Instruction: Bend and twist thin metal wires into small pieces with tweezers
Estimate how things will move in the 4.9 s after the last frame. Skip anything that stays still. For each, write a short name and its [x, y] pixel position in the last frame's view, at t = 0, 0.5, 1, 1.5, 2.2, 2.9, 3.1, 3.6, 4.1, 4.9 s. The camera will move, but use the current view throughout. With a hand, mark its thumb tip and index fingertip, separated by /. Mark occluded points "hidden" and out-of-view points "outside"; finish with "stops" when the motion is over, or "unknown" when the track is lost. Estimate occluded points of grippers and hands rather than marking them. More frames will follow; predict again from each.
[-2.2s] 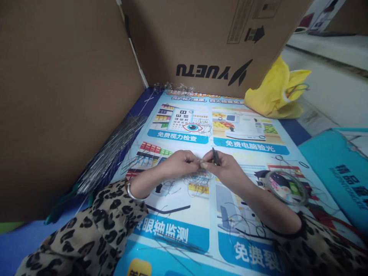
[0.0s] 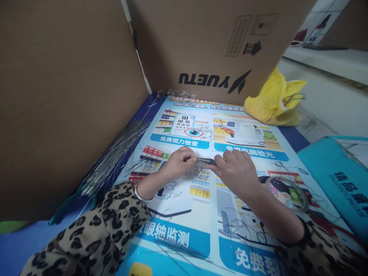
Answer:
left hand: [195, 159]/[195, 164] [195, 158]/[196, 164] [196, 159]/[195, 166] [195, 160]/[197, 165] [194, 160]/[197, 165] [194, 159]/[197, 163] [193, 159]/[198, 164] [195, 159]/[198, 164] [195, 163]/[197, 168] [196, 166]/[197, 172]

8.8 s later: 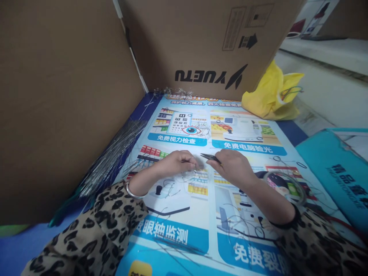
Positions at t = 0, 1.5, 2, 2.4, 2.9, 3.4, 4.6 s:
dark needle-nose pliers: [211, 158] [210, 161] [209, 161] [215, 156] [225, 147] [225, 147] [210, 159]
looped silver wire piece: [198, 167] [194, 167] [194, 164] [194, 161] [199, 159] [199, 161] [194, 162]
left hand: [196, 166]/[197, 169] [181, 164]/[195, 149] [187, 162]/[191, 143] [187, 156]/[184, 151] [184, 147]/[187, 152] [185, 153]/[189, 152] [178, 161]/[185, 162]
right hand: [209, 162]/[218, 162] [204, 166]/[211, 171] [204, 166]/[209, 171] [207, 161]/[211, 165] [213, 154]/[217, 158] [215, 154]/[217, 159] [207, 162]/[216, 168]

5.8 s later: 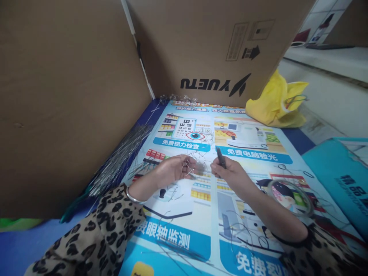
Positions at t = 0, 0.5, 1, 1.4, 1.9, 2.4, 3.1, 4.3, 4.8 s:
dark needle-nose pliers: [221, 159] [219, 161] [219, 160] [222, 159] [214, 165] [211, 169] [208, 171] stops
looped silver wire piece: [198, 166] [194, 169] [196, 171] [197, 170] [195, 168] [195, 171] [194, 174] [191, 172] [192, 171]
left hand: [187, 157]/[194, 162] [186, 161]/[190, 161] [189, 170]/[195, 165] [188, 171]/[190, 168] [184, 168]/[185, 165] [190, 168]/[187, 166] [187, 171]/[186, 169] [181, 166]/[182, 167] [180, 167]/[181, 167]
right hand: [212, 165]/[215, 167] [208, 169]/[211, 173] [209, 169]/[212, 173] [212, 166]/[216, 171] [209, 170]/[214, 175] [211, 172]/[216, 176] [210, 174]/[214, 178] [208, 174]/[212, 178] [207, 173]/[213, 178]

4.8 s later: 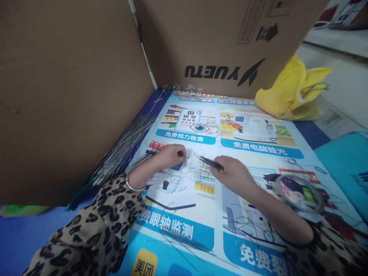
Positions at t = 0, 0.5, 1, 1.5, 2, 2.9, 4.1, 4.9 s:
left hand: [184, 159]/[185, 159] [183, 160]/[186, 160] [182, 158]/[190, 155] [185, 159]/[195, 157] [183, 159]/[193, 155] [175, 147]/[178, 149] [192, 160]/[183, 169] [196, 161]/[188, 168]

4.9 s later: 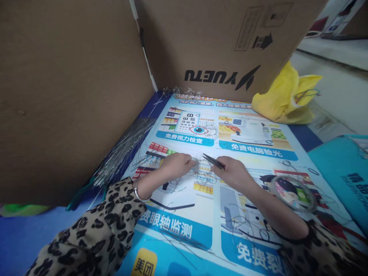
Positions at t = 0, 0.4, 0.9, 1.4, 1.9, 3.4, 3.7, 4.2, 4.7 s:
dark needle-nose pliers: [214, 161] [217, 160] [213, 161] [217, 159] [232, 148] [227, 149] [226, 149] [226, 150] [225, 155]
left hand: [195, 162]/[187, 169] [195, 161]/[186, 169] [195, 162]/[189, 168] [197, 161]/[186, 168] [197, 160]/[184, 169] [179, 183]/[175, 186] [179, 188]/[178, 190] [180, 190]/[181, 193] [181, 183]/[185, 184]
right hand: [214, 167]/[219, 171] [213, 165]/[220, 170] [213, 166]/[219, 170] [212, 164]/[219, 169] [223, 153]/[223, 156] [219, 156]/[220, 159] [218, 156]/[221, 159] [218, 157]/[220, 160] [216, 161]/[217, 163]

